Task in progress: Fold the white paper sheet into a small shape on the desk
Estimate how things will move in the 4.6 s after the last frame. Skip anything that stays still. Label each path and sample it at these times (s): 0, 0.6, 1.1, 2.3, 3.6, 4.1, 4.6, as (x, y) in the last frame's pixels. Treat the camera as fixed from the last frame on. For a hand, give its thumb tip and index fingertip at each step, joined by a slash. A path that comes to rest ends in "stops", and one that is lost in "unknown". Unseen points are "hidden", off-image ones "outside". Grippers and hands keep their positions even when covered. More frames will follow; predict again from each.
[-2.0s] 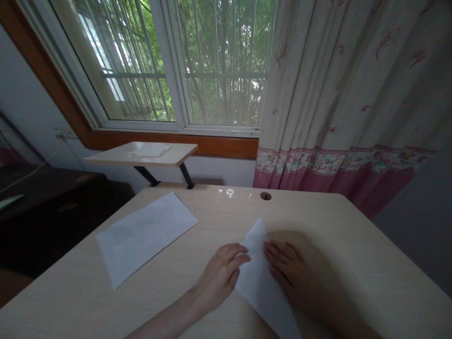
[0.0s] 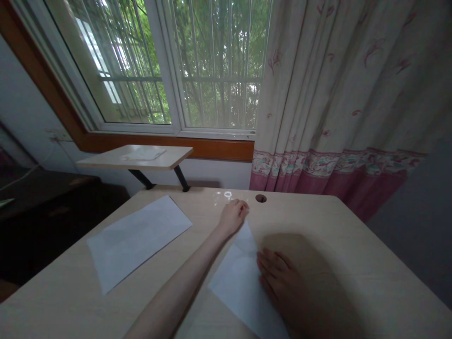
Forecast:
white square paper sheet: (244, 281) (247, 284) (251, 289) (250, 290) (251, 289) (240, 278) (241, 265)
left hand: (248, 212)/(249, 210) (251, 256)/(258, 243) (252, 257)/(259, 245) (252, 257)/(260, 245) (250, 253)/(255, 237) (230, 244)/(233, 234) (231, 267)/(232, 243)
right hand: (263, 274)/(255, 263) (265, 261)/(265, 267) (269, 272)/(272, 278) (277, 324)/(284, 323) outside/(285, 335) (258, 294)/(247, 272) (253, 281)/(244, 266)

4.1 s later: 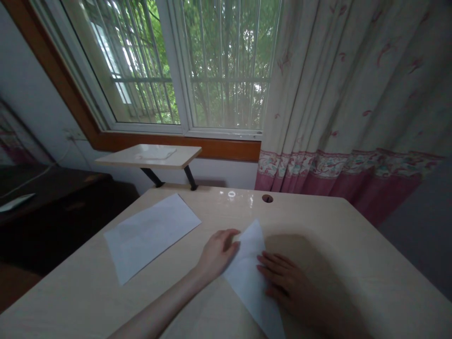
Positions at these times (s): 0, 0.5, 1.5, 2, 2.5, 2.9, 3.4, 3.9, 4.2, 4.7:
white square paper sheet: (249, 275) (249, 263) (249, 275) (260, 286) (262, 279) (261, 276) (258, 270) (262, 260) (266, 254) (265, 250)
left hand: (239, 242)/(240, 233) (239, 265)/(240, 241) (232, 262)/(244, 256) (252, 315)/(261, 292) outside/(269, 292) outside/(262, 319) (230, 306)/(229, 308) (236, 257)/(231, 262) (231, 230)/(234, 240) (236, 263)/(230, 265)
right hand: (266, 292)/(255, 270) (261, 279)/(252, 264) (296, 254)/(281, 237) (274, 274)/(268, 263) (278, 285)/(266, 270) (280, 295)/(267, 271) (299, 302)/(277, 287) (306, 275)/(293, 273) (298, 260)/(291, 263) (300, 253)/(297, 256)

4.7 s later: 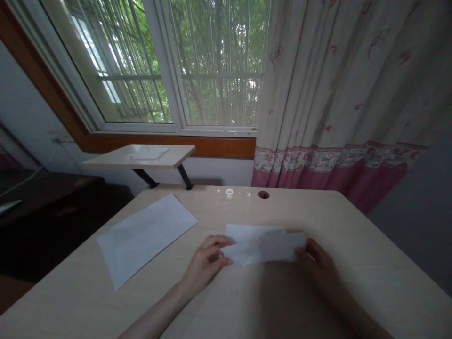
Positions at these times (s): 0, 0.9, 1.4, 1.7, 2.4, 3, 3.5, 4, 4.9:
white square paper sheet: (261, 246) (259, 256) (260, 257) (257, 259) (251, 287) (258, 288) (262, 274) stops
left hand: (233, 260)/(227, 262) (230, 255)/(223, 236) (238, 273)/(255, 259) (240, 280)/(255, 270) (246, 287)/(233, 259) (241, 270)/(240, 263) (250, 290)/(255, 281) (253, 293)/(254, 283) (247, 304)/(247, 279)
right hand: (296, 247)/(293, 249) (291, 248)/(292, 233) (279, 273)/(263, 256) (273, 277)/(259, 259) (273, 299)/(257, 283) (287, 251)/(284, 248) (290, 255)/(286, 247) (267, 290)/(265, 294) (283, 293)/(272, 290)

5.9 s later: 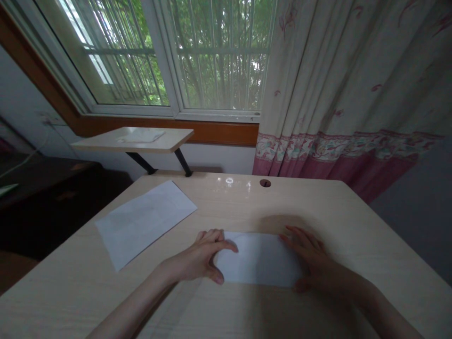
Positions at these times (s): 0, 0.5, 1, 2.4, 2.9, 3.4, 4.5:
white square paper sheet: (259, 258) (259, 257) (256, 257) (260, 247) (260, 251) (261, 274) (256, 256)
left hand: (229, 283)/(237, 254) (230, 284)/(237, 254) (250, 286)/(252, 268) (243, 268)/(245, 237) (211, 275)/(224, 229) (251, 298)/(258, 289) (247, 312)/(255, 253)
right hand: (301, 288)/(282, 237) (291, 284)/(277, 239) (281, 289)/(266, 258) (284, 253)/(286, 222) (309, 230)/(291, 221) (280, 255)/(269, 246) (282, 273)/(270, 268)

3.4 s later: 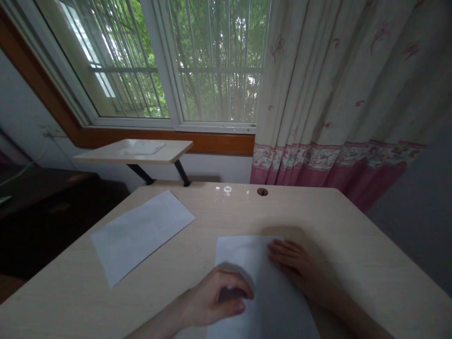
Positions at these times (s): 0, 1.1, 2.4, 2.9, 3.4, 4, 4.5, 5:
white square paper sheet: (260, 285) (254, 267) (252, 249) (256, 246) stops
left hand: (249, 310)/(256, 301) (246, 328)/(253, 263) (227, 271)/(234, 263) (227, 280)/(238, 277) (245, 283)/(255, 262) (249, 291)/(259, 267) (254, 289)/(258, 266) (238, 275)/(238, 268)
right hand: (278, 265)/(267, 257) (280, 284)/(269, 280) (291, 269)/(279, 270) (292, 245)/(289, 253) (291, 251)/(289, 228) (273, 280)/(258, 266) stops

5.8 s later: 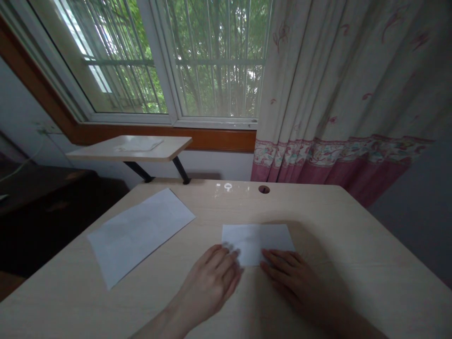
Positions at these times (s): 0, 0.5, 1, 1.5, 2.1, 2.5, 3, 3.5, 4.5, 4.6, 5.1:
white square paper sheet: (256, 245) (257, 244) (257, 244) (258, 244) (258, 245) (260, 245) (256, 245) (257, 242) (261, 252) (260, 255) (257, 262)
left hand: (240, 275)/(241, 267) (257, 302)/(264, 268) (259, 301)/(266, 270) (259, 303)/(267, 270) (253, 288)/(264, 261) (245, 270)/(247, 233) (244, 267)/(243, 229) (237, 255)/(239, 227) (209, 231)/(213, 216) (218, 230)/(223, 221) (239, 274)/(245, 241)
right hand: (274, 283)/(260, 267) (276, 279)/(264, 265) (284, 274)/(273, 269) (301, 270)/(291, 258) (296, 246)/(291, 250) (282, 236)/(279, 229) (275, 250)/(274, 226) (277, 245)/(278, 220) (323, 242)/(305, 237) (309, 238)/(296, 242) (273, 279)/(258, 262)

